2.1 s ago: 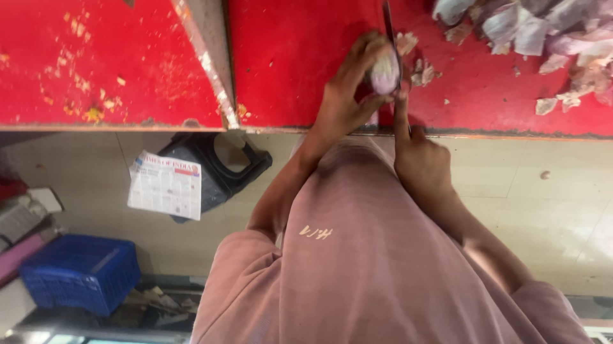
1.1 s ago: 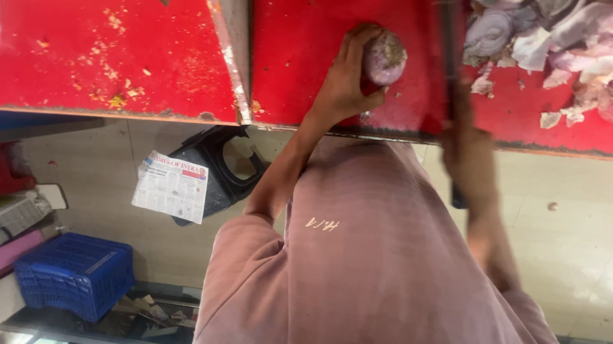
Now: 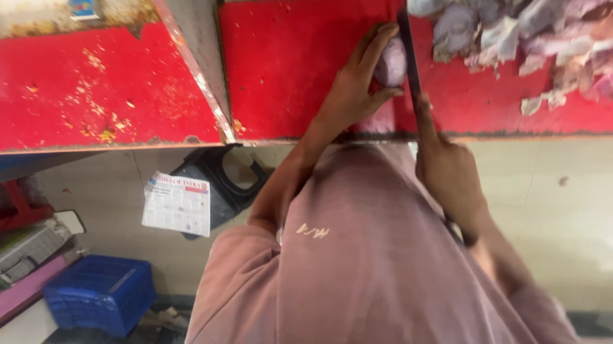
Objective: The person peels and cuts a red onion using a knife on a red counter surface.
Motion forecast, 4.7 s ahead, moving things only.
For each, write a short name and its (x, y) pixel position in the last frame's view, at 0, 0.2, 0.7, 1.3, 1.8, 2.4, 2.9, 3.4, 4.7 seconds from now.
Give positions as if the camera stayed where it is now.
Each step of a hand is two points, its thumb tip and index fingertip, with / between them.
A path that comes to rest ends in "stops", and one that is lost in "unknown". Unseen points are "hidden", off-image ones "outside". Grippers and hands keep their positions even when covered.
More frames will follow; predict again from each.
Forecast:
red onion: (390, 62) (390, 62) (382, 52) (380, 77) (383, 72) (389, 73) (403, 114) (399, 124) (418, 140)
broad knife with blue and yellow handle: (414, 81) (409, 65) (402, 97) (421, 78) (487, 73) (498, 68) (458, 84) (433, 87) (436, 154)
white onion root end: hidden hidden (414, 62) (423, 73) (484, 73) (492, 73) stops
left hand: (404, 96)/(395, 30) (400, 93)/(390, 27) (396, 89)/(380, 23) (381, 108)/(382, 48) (387, 86)/(381, 45) (389, 47)/(384, 10) (396, 140)/(416, 80) (401, 160)/(416, 105) (422, 119)/(433, 122)
right hand: (430, 143)/(429, 92) (426, 134)/(423, 84) (418, 147)/(411, 104) (444, 139)/(435, 95) (500, 135)/(494, 88) (499, 115)/(515, 73) (455, 118)/(463, 123) (423, 151)/(454, 115) (434, 174)/(472, 159)

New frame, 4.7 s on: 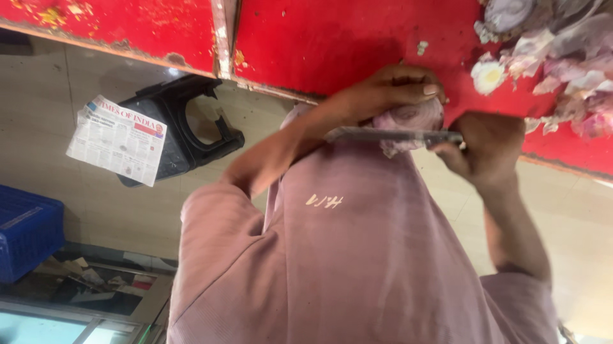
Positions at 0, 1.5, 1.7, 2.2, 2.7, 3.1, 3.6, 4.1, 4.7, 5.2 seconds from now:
red onion: (412, 117) (399, 75) (409, 89) (393, 30) (424, 57) (425, 85) (406, 40) (431, 76) (406, 39) (429, 48)
broad knife with blue and yellow handle: (421, 137) (456, 65) (441, 63) (401, 125) (414, 84) (445, 75) (400, 117) (472, 53) (465, 57) (419, 55)
left hand: (424, 93)/(430, 102) (398, 24)/(427, 53) (408, 55)/(435, 58) outside/(409, 3) (417, 31)/(423, 22) (422, 58)/(435, 44) outside (424, 27)/(442, 36) outside/(417, 10) (400, 29)/(420, 18)
right hand: (417, 155)/(452, 148) (434, 106)/(480, 90) (411, 115)/(463, 97) (403, 137)/(438, 134) (407, 112)/(448, 107) (427, 120)/(470, 104) (415, 127)/(427, 124) (435, 112)/(456, 85) (415, 116)/(451, 98) (409, 90)/(453, 97)

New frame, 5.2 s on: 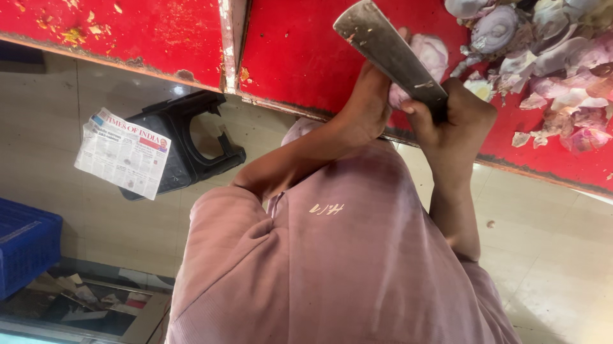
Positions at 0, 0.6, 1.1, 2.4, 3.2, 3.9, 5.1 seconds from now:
red onion: (420, 69) (411, 65) (417, 70) (420, 82) (408, 69) (392, 56) (408, 65)
broad knife with blue and yellow handle: (410, 75) (378, 103) (478, 72) (464, 63) (479, 74) (403, 116) (482, 68)
left hand: (392, 51)/(410, 41) (393, 28)/(408, 36) (408, 47)/(426, 35) (409, 44)/(434, 49) (399, 37)/(409, 29) (371, 17)/(399, 28) (380, 31)/(411, 38)
right hand: (402, 107)/(442, 114) (385, 127)/(432, 127) (442, 108)/(479, 108) (424, 123)/(444, 83) (430, 128)/(479, 115) (417, 122)/(429, 134) (464, 94)/(476, 107)

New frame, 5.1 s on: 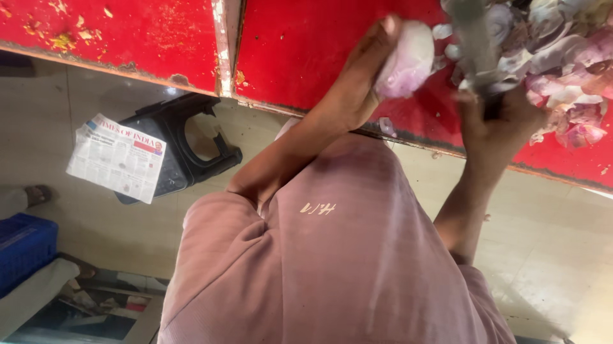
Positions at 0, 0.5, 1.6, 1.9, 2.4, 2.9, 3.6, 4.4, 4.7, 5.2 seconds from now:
red onion: (405, 60) (409, 80) (399, 71) (404, 65) (389, 56) (412, 73) (406, 85) (419, 81) (424, 83) (391, 57)
broad knife with blue and yellow handle: (481, 62) (405, 75) (377, 84) (412, 113) (430, 119) (391, 88) (417, 77) (451, 85) (421, 86) (474, 84)
left hand: (376, 27)/(408, 33) (409, 50)/(420, 48) (378, 44)/(408, 53) (368, 22)/(413, 54) (379, 37)/(395, 29) (389, 58)/(403, 58) (394, 56)/(413, 53) (401, 56)/(423, 55) (411, 78)/(429, 83) (376, 42)/(410, 60)
right hand: (463, 89)/(475, 102) (410, 105)/(442, 112) (384, 112)/(423, 116) (417, 132)/(443, 139) (404, 146)/(439, 145) (382, 115)/(426, 117) (392, 121)/(447, 113) (426, 119)/(471, 123) (406, 127)/(459, 119) (475, 115)/(467, 124)

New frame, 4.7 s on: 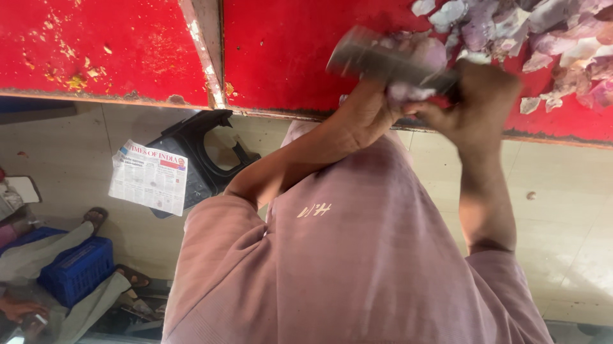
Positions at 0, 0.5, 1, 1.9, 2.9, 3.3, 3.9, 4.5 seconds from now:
red onion: (418, 67) (377, 45) (398, 86) (382, 96) (369, 46) (378, 39) (371, 46) (393, 49)
broad knife with blue and yellow handle: (412, 71) (470, 59) (430, 53) (394, 70) (392, 54) (398, 46) (385, 36) (405, 39)
left hand: (402, 63)/(423, 65) (360, 33)/(397, 45) (411, 110)/(416, 62) (385, 84)/(395, 64) (389, 62)/(367, 15) (389, 67)/(377, 9) (383, 70)/(368, 21) (393, 67)/(397, 20)
right hand: (400, 115)/(459, 98) (471, 93)/(470, 103) (391, 110)/(437, 83) (398, 109)/(413, 114) (402, 93)/(407, 95) (409, 112)/(423, 54) (398, 104)/(403, 48) (414, 108)/(417, 63)

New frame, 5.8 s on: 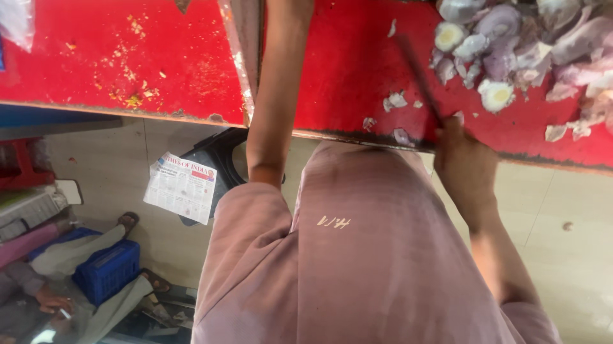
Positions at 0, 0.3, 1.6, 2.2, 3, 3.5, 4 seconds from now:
broad knife with blue and yellow handle: (428, 97) (376, 124) (582, 59) (584, 109) outside stops
pile of onion peels: (541, 48) (541, 48) (562, 38) (557, 49) stops
right hand: (447, 130)/(451, 117) (393, 132)/(392, 127) (591, 83)/(600, 77) (561, 110)/(558, 104) (551, 106)/(575, 85) (557, 95)/(579, 79) (541, 96)/(578, 75)

